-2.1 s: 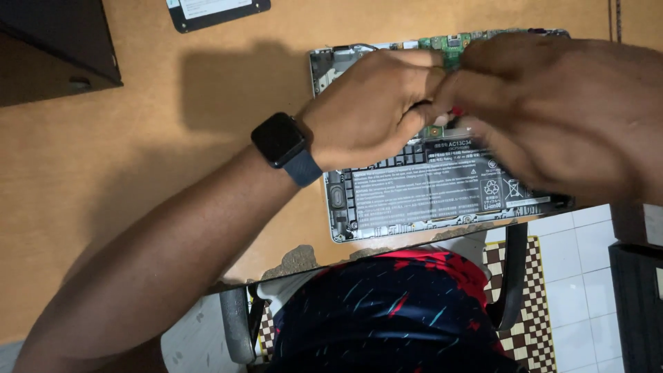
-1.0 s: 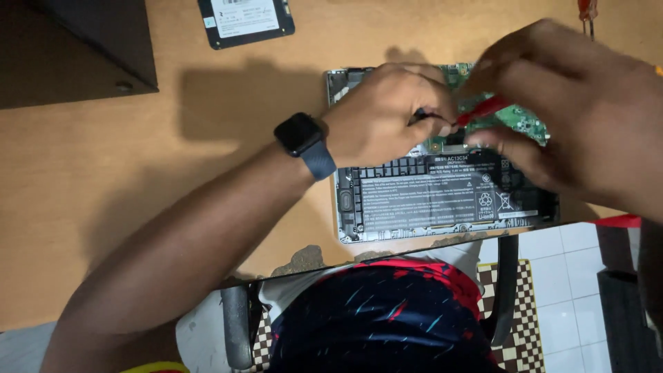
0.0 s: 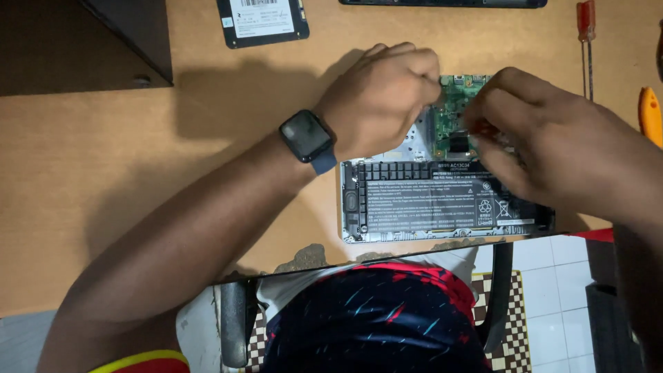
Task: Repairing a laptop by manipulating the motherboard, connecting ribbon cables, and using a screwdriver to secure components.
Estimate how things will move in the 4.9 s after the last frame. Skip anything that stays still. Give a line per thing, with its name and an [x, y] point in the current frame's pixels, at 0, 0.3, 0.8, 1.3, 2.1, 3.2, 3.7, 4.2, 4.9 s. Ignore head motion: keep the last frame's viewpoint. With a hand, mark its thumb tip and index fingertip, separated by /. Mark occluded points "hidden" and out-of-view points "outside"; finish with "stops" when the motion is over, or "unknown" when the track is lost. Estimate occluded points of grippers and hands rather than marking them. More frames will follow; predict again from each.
small red precision screwdriver: [477, 130] [467, 120] [458, 137] [454, 134] [454, 136] [474, 127] [464, 101] stops
left hand: [417, 99]/[425, 110] [410, 110]/[412, 128] [406, 78]/[428, 81] [411, 87]/[428, 76] [411, 89]/[424, 80] [413, 87]/[429, 75] [408, 89]/[426, 91] [414, 91]/[433, 91] [417, 92]/[435, 91]
right hand: [483, 143]/[476, 125] [490, 138]/[485, 108] [472, 138]/[477, 125] [470, 129]/[471, 118] [469, 129]/[461, 115] [474, 132]/[465, 98] [483, 101]/[482, 85] [483, 95]/[483, 82] [475, 94]/[482, 84]

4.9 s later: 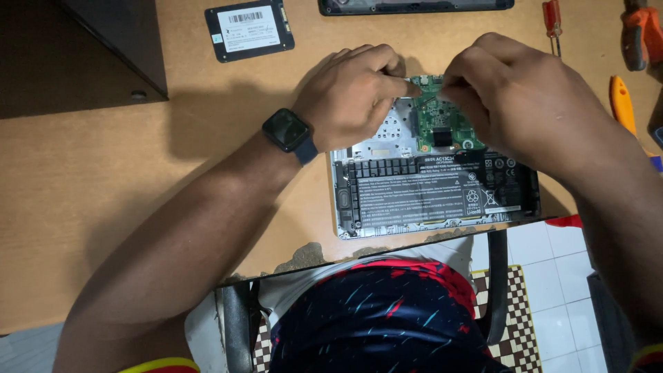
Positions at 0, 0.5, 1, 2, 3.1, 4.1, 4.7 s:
small red precision screwdriver: [438, 97] [434, 92] [430, 86] [624, 111] [594, 101] [643, 118] [643, 118]
long screwdriver with translucent red handle: [557, 46] [557, 46] [557, 46] [557, 46] [557, 46] [586, 17] [556, 14]
left hand: [396, 92]/[414, 91] [397, 92]/[414, 92] [391, 94]/[404, 100] [392, 94]/[424, 93] [402, 96]/[421, 93] [420, 92]/[447, 69] [492, 159]/[513, 114]
right hand: [449, 91]/[456, 81] [449, 84]/[451, 84] [447, 82]/[432, 80] [616, 144]/[610, 122] [554, 130]/[574, 118] [554, 139]/[561, 122] [477, 155]/[476, 139]

